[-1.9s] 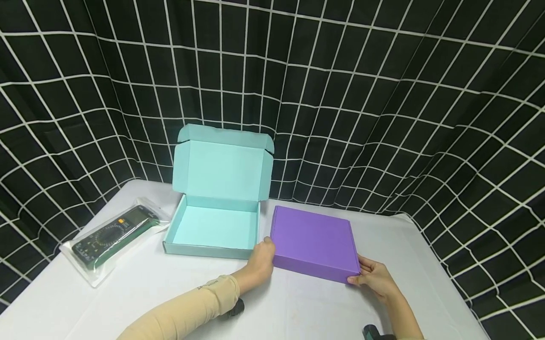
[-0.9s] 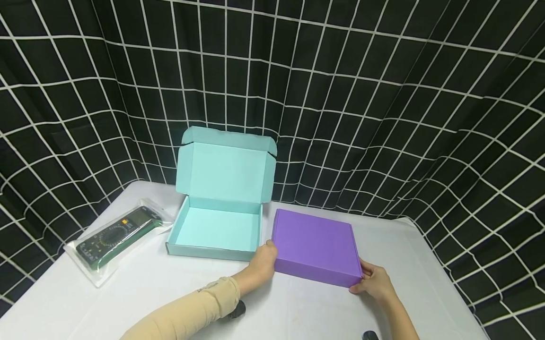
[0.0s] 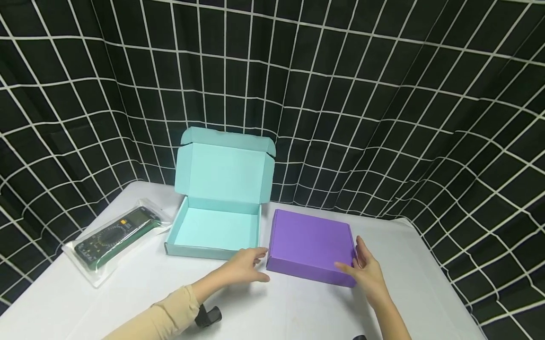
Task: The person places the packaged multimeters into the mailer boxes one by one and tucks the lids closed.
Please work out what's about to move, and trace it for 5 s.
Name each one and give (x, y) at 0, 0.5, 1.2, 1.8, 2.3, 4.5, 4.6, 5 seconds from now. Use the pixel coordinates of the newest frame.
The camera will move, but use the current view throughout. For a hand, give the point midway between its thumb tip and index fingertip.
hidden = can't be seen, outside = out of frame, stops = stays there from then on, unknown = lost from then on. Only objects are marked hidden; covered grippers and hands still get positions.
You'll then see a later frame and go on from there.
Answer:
multimeter in plastic bag: (117, 238) (117, 238) (117, 238) (117, 238) (117, 238) hidden (116, 232) (119, 225)
left hand: (274, 264) (252, 256) (215, 248) (208, 244) (201, 244) unknown
right hand: (354, 250) (311, 250) (262, 241) (256, 239) stops

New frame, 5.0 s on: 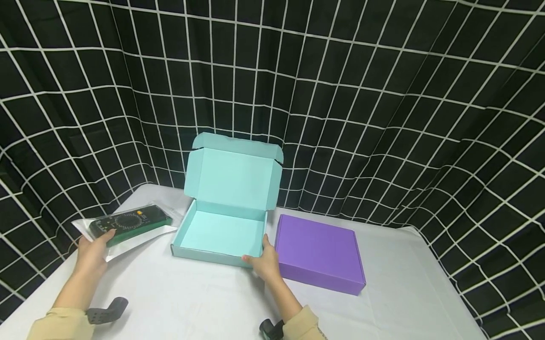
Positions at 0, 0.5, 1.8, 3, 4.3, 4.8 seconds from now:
multimeter in plastic bag: (129, 226) (131, 229) (120, 220) (164, 220) (202, 224) (212, 224)
left hand: (106, 228) (109, 234) (95, 234) (137, 229) (176, 227) (190, 224)

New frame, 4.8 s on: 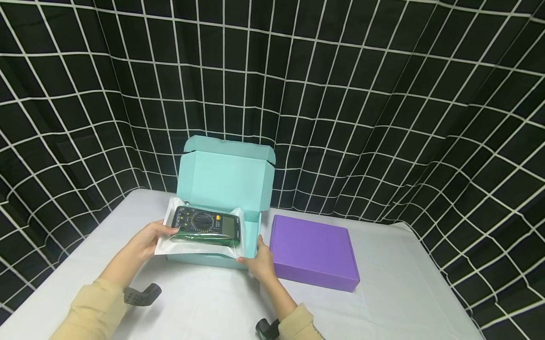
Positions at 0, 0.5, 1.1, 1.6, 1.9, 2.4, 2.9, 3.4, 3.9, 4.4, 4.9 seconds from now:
multimeter in plastic bag: (205, 227) (217, 225) (223, 224) (225, 225) (223, 226) (222, 230) (221, 233) (221, 234) (218, 235) stops
left hand: (183, 227) (193, 223) (200, 223) (200, 224) (201, 228) (197, 229) (196, 232) (197, 235) (195, 223) (168, 182) (176, 185)
right hand: (255, 248) (255, 247) (255, 248) (255, 248) (255, 248) (255, 248) (256, 247) (255, 248) (257, 240) (281, 201) (277, 197)

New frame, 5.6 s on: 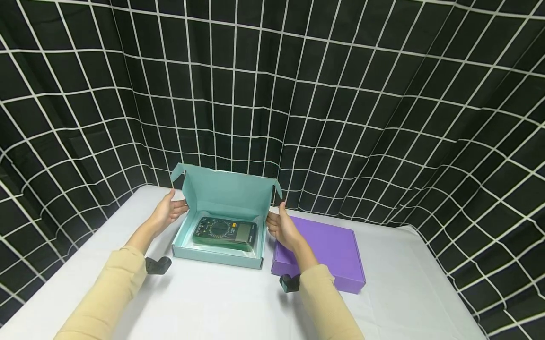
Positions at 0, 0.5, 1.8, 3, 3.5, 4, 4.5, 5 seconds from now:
teal mailer box: (227, 212) (223, 222) (222, 225) (221, 230) (220, 232) stops
left hand: (184, 197) (183, 203) (173, 191) (168, 218) (167, 225) (166, 234) (167, 239) (169, 243)
right hand: (280, 208) (279, 211) (284, 206) (281, 231) (280, 239) (277, 246) (275, 248) (269, 255)

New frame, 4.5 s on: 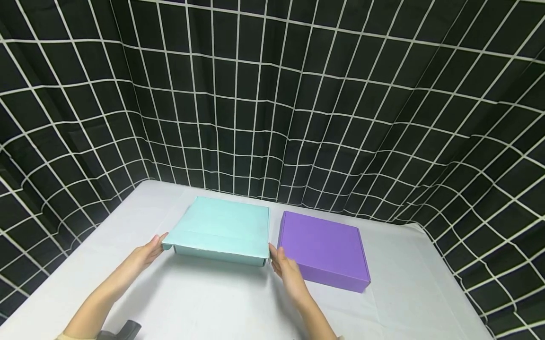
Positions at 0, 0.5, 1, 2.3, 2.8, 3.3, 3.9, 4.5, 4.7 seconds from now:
left hand: (168, 236) (170, 241) (172, 246) (174, 249) (175, 247) (173, 248) (174, 252) stops
right hand: (279, 247) (272, 253) (271, 257) (269, 263) stops

